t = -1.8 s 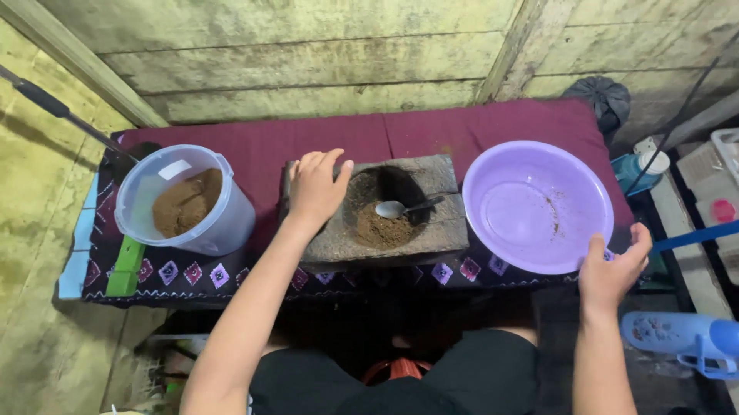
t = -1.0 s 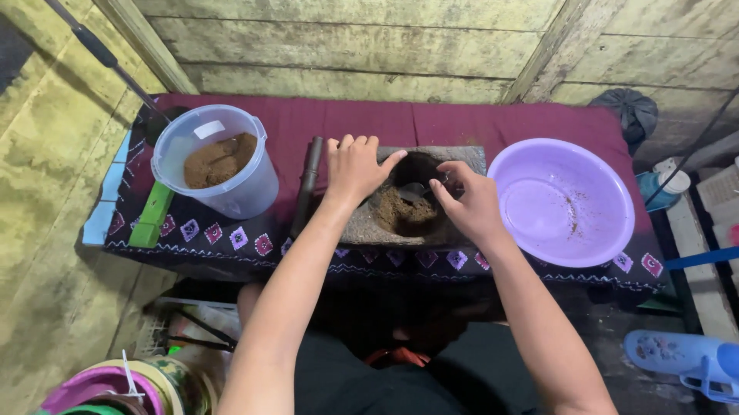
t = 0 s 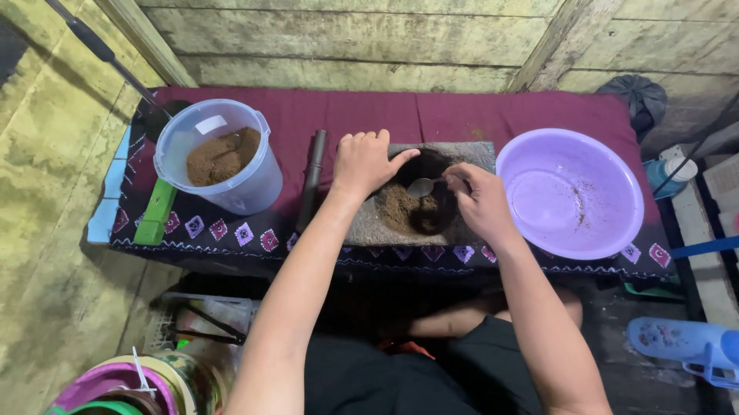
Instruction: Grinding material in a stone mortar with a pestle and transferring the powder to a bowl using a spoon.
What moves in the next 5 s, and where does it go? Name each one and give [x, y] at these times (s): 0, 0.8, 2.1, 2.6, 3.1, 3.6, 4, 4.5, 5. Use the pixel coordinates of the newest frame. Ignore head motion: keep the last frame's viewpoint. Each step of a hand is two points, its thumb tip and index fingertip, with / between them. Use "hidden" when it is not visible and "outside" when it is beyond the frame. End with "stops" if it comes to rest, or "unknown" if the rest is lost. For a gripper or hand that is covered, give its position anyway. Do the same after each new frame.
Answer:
metal spoon: [434, 183] [429, 183] [441, 199] [430, 207] [423, 213] [412, 222] [425, 217] [531, 202] [583, 198]
right hand: [450, 176]/[443, 177] [448, 180]/[440, 179] [453, 202]/[448, 204] [428, 221]/[429, 222] [428, 224]/[430, 228] [415, 227]/[415, 230] [439, 215]/[434, 219] [557, 203]/[547, 206] [594, 209]/[590, 203]

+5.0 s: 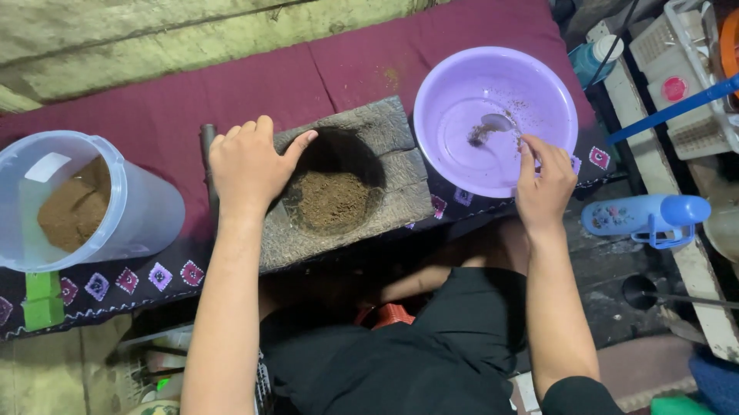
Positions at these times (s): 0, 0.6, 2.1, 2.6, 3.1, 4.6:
metal spoon: [514, 130] [381, 165] [315, 195] [339, 199] [352, 196] [348, 193]
right hand: [527, 142]/[522, 137] [417, 193]/[406, 186] [345, 203]/[320, 200] [364, 206]/[352, 212] [371, 195]/[368, 198] [353, 210]/[358, 216]

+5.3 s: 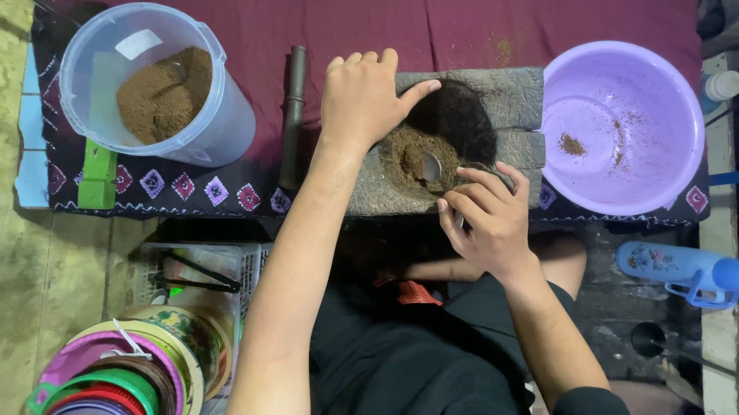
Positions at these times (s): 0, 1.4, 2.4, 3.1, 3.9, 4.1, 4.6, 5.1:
metal spoon: [441, 181] [488, 164] [668, 159] [699, 150] [454, 116] [460, 115] [463, 127] [464, 128]
right hand: [443, 196]/[448, 208] [510, 162]/[507, 163] [693, 157]/[684, 163] [700, 171]/[702, 166] [444, 123]/[438, 109] [451, 116]/[444, 107] [462, 117]/[456, 124] [464, 120]/[459, 127]

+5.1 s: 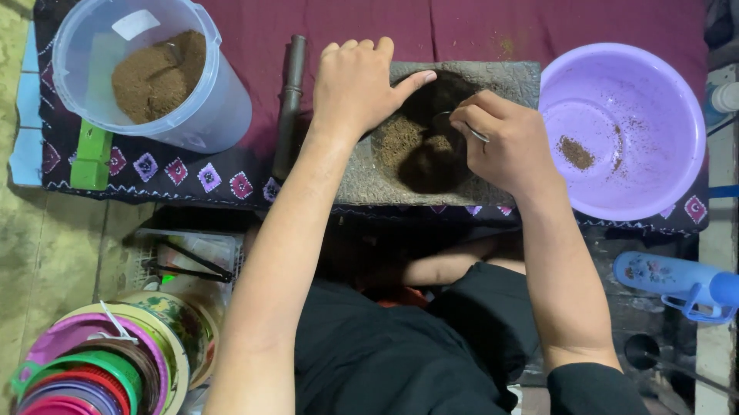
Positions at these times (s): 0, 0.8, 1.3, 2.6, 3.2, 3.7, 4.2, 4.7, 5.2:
metal spoon: [461, 123] [455, 138] [430, 113] [418, 134] [422, 122] [420, 129] [421, 139] stops
right hand: [461, 116]/[456, 122] [452, 136]/[452, 140] [442, 127]/[430, 116] [453, 134]/[433, 132] [449, 126]/[432, 121] [461, 132]/[432, 131] [469, 137]/[437, 138] [474, 130]/[439, 135] [460, 128]/[433, 132]

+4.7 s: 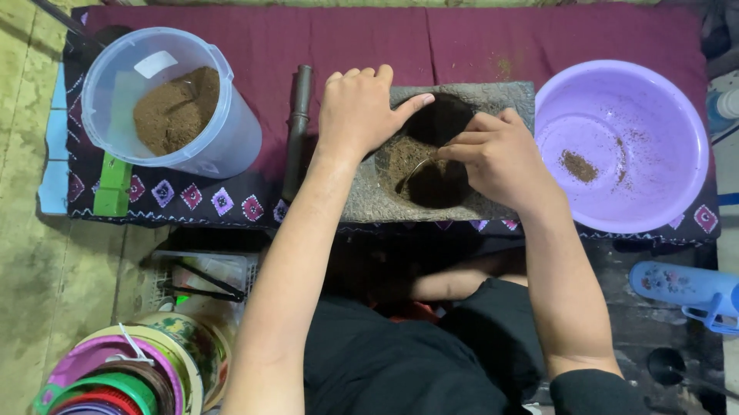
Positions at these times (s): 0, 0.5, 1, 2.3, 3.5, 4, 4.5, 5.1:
metal spoon: [427, 161] [424, 160] [434, 160] [437, 145] [451, 156] [457, 162] [464, 159] [463, 159]
right hand: [475, 148]/[440, 154] [460, 147]/[435, 151] [471, 146]/[441, 155] [492, 130]/[449, 129] [470, 157]/[442, 158] [460, 151]/[455, 159] [464, 146]/[462, 151] [463, 144]/[462, 146]

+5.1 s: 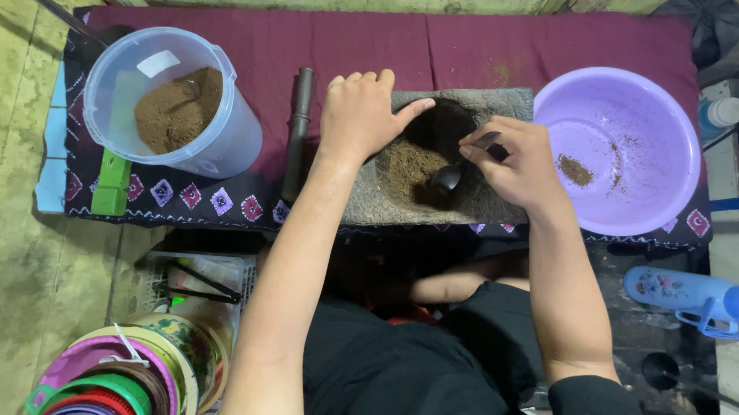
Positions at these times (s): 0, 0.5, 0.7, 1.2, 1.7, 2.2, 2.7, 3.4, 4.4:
metal spoon: [463, 161] [463, 159] [463, 160] [463, 164] [467, 152] [483, 139] [495, 139] [501, 135] [666, 169]
right hand: [463, 146]/[463, 148] [465, 145]/[465, 147] [464, 146]/[464, 149] [464, 145]/[467, 148] [475, 129]/[478, 142] [494, 118]/[497, 120] [511, 112]/[514, 117] [527, 108]/[528, 111] [689, 169]/[690, 173]

